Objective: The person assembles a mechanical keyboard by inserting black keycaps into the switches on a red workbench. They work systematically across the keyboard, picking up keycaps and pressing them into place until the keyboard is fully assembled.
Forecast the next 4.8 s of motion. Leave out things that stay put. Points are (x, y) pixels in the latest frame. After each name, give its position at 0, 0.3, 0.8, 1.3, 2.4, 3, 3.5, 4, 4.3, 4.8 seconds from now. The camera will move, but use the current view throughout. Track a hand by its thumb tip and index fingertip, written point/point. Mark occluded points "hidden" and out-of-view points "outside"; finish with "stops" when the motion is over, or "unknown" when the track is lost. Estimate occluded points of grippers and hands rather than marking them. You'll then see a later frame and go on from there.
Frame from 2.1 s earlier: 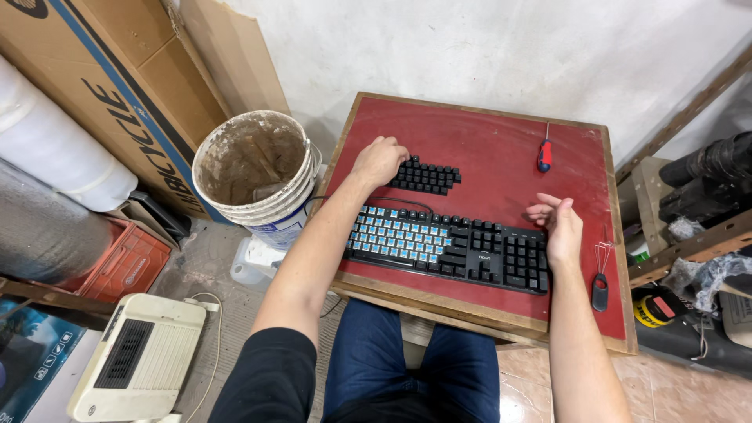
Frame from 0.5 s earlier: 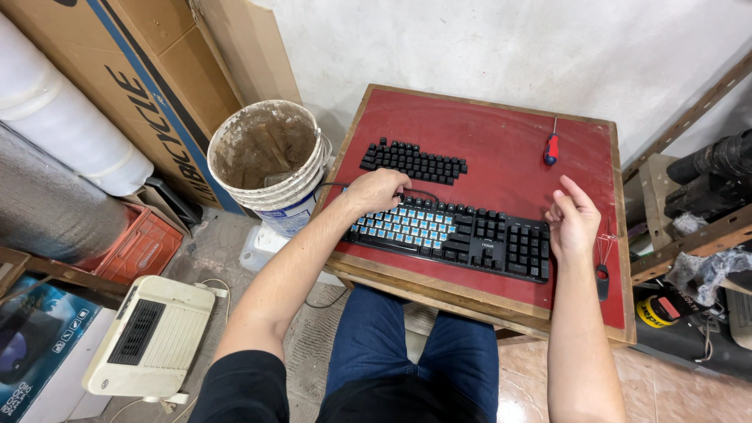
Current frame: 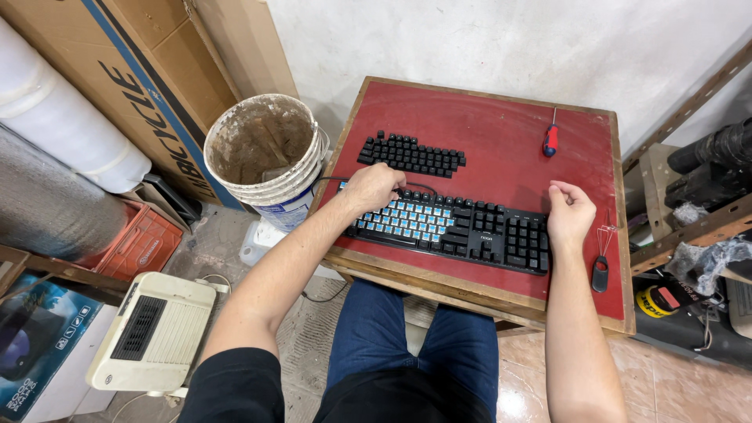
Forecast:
black keycap: (414, 141) (414, 141) (414, 141) (414, 141) (422, 139) (418, 145) (381, 187) (385, 195) stops
left hand: (394, 197)/(402, 188) (395, 194)/(406, 184) (399, 192)/(407, 189) (414, 202)/(421, 198) (421, 143)/(423, 137) (415, 150)/(418, 144) (382, 194)/(388, 188) (382, 198)/(389, 193) (383, 193)/(390, 185) (402, 145)/(403, 146)
right hand: (551, 187)/(553, 179) (551, 187)/(551, 180) (548, 186)/(548, 180) (549, 187)/(549, 181) (568, 185)/(610, 162) (548, 194)/(561, 173) (546, 198)/(555, 175) (545, 197)/(549, 182) (546, 195)/(547, 182) (547, 198)/(548, 188)

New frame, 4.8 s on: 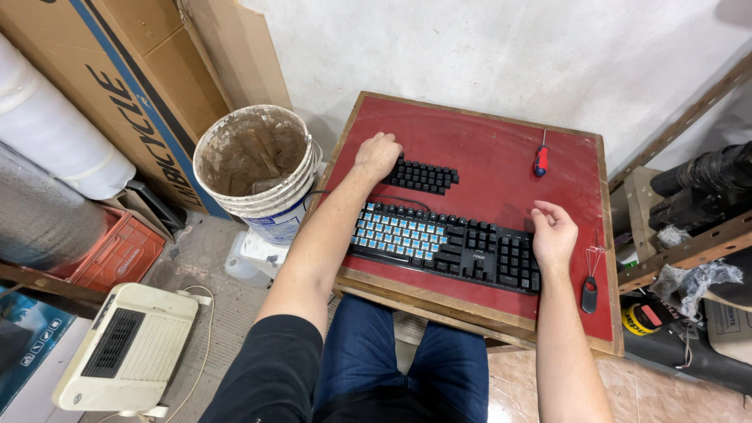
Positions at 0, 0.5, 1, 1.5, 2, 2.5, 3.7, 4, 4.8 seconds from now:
black keycap: (402, 152) (404, 152) (405, 147) (367, 190) (367, 205) stops
black keycap: (390, 154) (390, 154) (390, 154) (390, 154) (390, 154) (390, 154) (395, 149) (377, 161) (358, 206)
left hand: (396, 156)/(397, 157) (408, 145)/(409, 145) (409, 145)/(408, 141) (369, 195)/(372, 191) (372, 210)/(372, 202) (367, 198)/(372, 190) (397, 148)/(399, 146) (369, 162)/(382, 165) (342, 205)/(363, 202)
right hand: (536, 212)/(536, 203) (537, 213)/(536, 203) (539, 206)/(537, 201) (588, 205)/(588, 192) (569, 205)/(559, 192) (571, 207)/(557, 194) (580, 209)/(551, 195) (575, 209)/(559, 195) (560, 207)/(547, 197)

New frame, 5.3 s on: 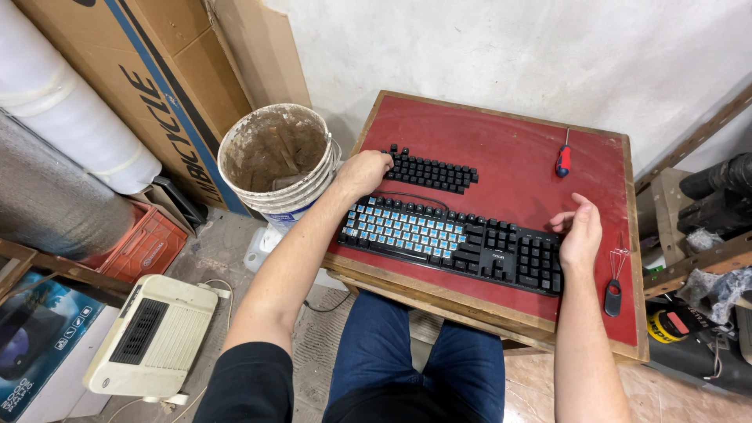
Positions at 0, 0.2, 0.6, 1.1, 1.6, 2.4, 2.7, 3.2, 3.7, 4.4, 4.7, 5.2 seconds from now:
black keycap: (405, 150) (405, 150) (410, 154) (416, 147) (411, 138) (373, 194) (371, 197) (369, 201) (369, 201) (369, 201) hidden hidden
black keycap: (394, 148) (394, 148) (394, 148) (394, 148) (394, 148) (394, 148) (394, 148) (394, 148) (392, 149) (361, 183) (354, 197) (356, 196)
left hand: (387, 168)/(391, 169) (394, 157)/(398, 159) (409, 148)/(409, 151) (411, 145)/(414, 150) (405, 142)/(411, 139) (367, 201)/(377, 193) (366, 202)/(377, 195) (372, 165)/(379, 162) (389, 145)/(394, 146) (356, 187)/(364, 185) (344, 197)/(356, 198) (343, 195)/(360, 197)

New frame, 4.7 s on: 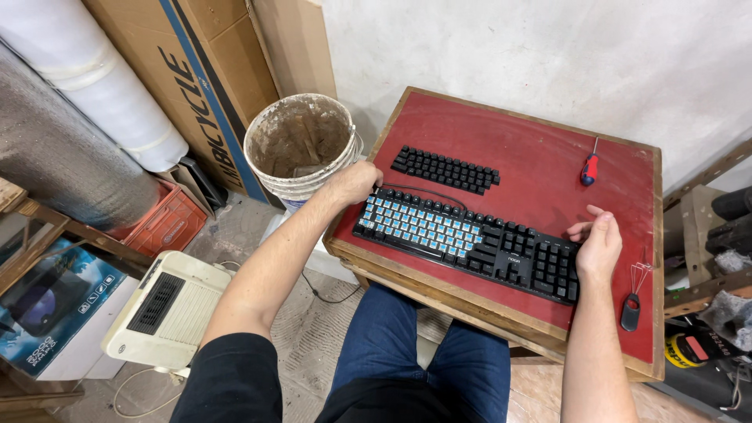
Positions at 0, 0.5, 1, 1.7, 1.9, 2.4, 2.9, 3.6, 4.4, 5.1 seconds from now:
black keycap: (405, 148) (405, 148) (405, 148) (405, 148) (405, 148) (405, 148) (401, 149) (398, 144) (370, 194) (370, 197)
left hand: (365, 187)/(377, 189) (364, 185)/(381, 188) (369, 190)/(379, 191) (368, 190)/(380, 189) (365, 186)/(379, 189) (368, 166)/(385, 169) (401, 156)/(406, 155) (384, 150)/(390, 151) (366, 201)/(372, 197) (373, 171)/(380, 176)
right hand: (611, 211)/(587, 208) (610, 211)/(586, 208) (609, 210)/(586, 207) (592, 212)/(582, 216) (596, 213)/(585, 217) (594, 211)/(580, 218) (602, 215)/(583, 225) (603, 215)/(580, 224) (598, 212)/(576, 222) (619, 216)/(583, 224)

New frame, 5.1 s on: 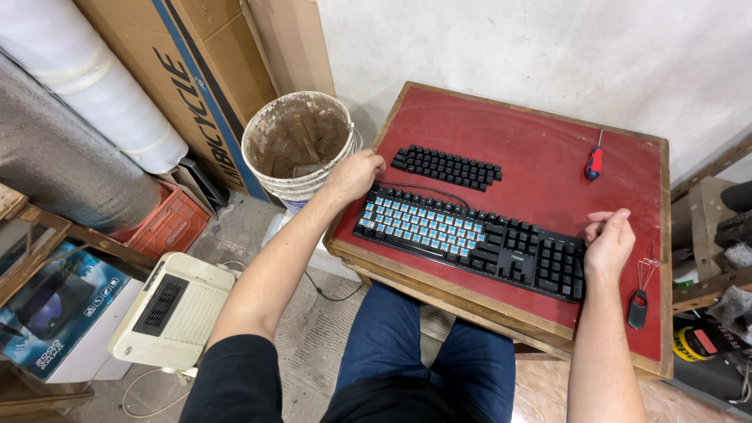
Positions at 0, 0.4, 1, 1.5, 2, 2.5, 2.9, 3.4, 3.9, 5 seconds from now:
wide black keycap: (402, 152) (403, 151) (391, 148) (370, 194) (368, 204) (367, 205) (367, 204) (368, 204) (368, 204) hidden
wide black keycap: (401, 157) (401, 157) (401, 157) (401, 157) (401, 157) (401, 157) (401, 157) (396, 160) (388, 156) (366, 214)
left hand: (374, 168)/(382, 172) (397, 159)/(406, 154) (379, 149)/(389, 149) (363, 196)/(370, 193) (362, 207)/(369, 208) (361, 206)/(368, 206) (363, 192)/(368, 196) (395, 155)/(391, 156) (378, 159)/(385, 156) (359, 217)/(366, 217)

